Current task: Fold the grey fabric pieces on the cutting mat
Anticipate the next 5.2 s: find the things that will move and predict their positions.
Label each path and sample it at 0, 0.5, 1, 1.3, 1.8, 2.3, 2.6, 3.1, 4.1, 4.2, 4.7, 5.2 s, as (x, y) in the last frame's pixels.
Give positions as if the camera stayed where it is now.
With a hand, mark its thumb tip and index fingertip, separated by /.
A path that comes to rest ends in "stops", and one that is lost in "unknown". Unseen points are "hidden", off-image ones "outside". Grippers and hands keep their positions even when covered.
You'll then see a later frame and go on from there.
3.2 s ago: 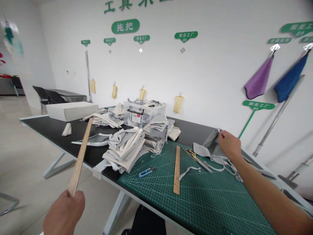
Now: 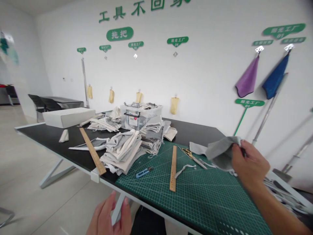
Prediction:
grey fabric piece with white trim: (223, 153) (226, 201) outside outside outside outside outside outside outside outside outside outside

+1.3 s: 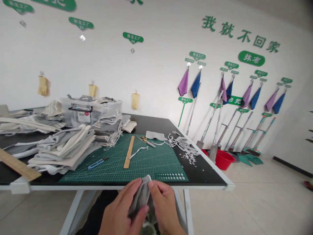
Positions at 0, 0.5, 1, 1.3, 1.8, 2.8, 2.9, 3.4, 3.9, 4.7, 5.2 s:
grey fabric piece with white trim: (142, 202) (137, 212) (138, 204) (145, 219) (138, 223) (136, 233) outside (133, 229) (132, 223) (140, 220) (139, 222)
blue thread snips: (97, 163) (97, 163) (97, 163) (97, 163) (97, 163) (97, 163) (97, 163) (100, 163) (102, 160) (132, 199) (134, 199)
left hand: (143, 206)/(140, 181) (128, 185)/(131, 183) (132, 182)/(134, 179) (136, 214)/(134, 189) (128, 211)/(134, 199) (135, 207)/(140, 204) (135, 207)/(141, 205) (103, 167)/(101, 163) (102, 161)/(100, 163) (129, 207)/(135, 199) unknown
right hand: (148, 182)/(145, 193) (145, 192)/(143, 185) (132, 225)/(133, 225) (155, 189)/(150, 197) (148, 201)/(144, 212) (141, 220)/(139, 210) (138, 223)/(136, 208) (145, 191)/(144, 201) (140, 198)/(139, 207) (143, 196)/(142, 200) unknown

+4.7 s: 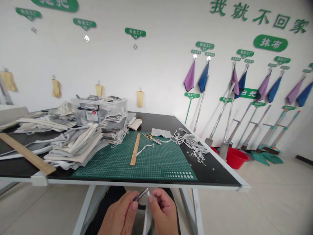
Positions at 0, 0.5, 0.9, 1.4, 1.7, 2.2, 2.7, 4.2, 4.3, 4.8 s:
grey fabric piece with white trim: (147, 219) (147, 221) (147, 223) (147, 225) (146, 230) outside outside outside outside outside
blue thread snips: (139, 196) (137, 198) (135, 201) (140, 200) (140, 201) (137, 204) (134, 208) (140, 209) stops

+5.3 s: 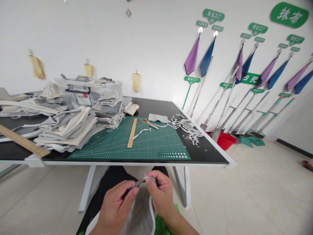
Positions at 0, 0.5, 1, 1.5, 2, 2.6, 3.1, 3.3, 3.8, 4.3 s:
grey fabric piece with white trim: (142, 210) (142, 210) (142, 210) (147, 188) (151, 179) stops
blue thread snips: (134, 186) (133, 185) (133, 184) (140, 160) (146, 150) (146, 150) (143, 148) (141, 150) (141, 145) (138, 141)
left hand: (136, 190)/(138, 187) (135, 189)/(137, 185) (134, 189)/(137, 183) (141, 160)/(143, 163) (149, 148)/(147, 158) (149, 147)/(146, 158) (145, 145)/(145, 152) (148, 149)/(145, 153) (146, 143)/(146, 148) (140, 139)/(140, 143)
right hand: (146, 179)/(146, 181) (146, 178)/(144, 181) (145, 180)/(143, 180) (149, 155)/(147, 157) (153, 147)/(152, 148) stops

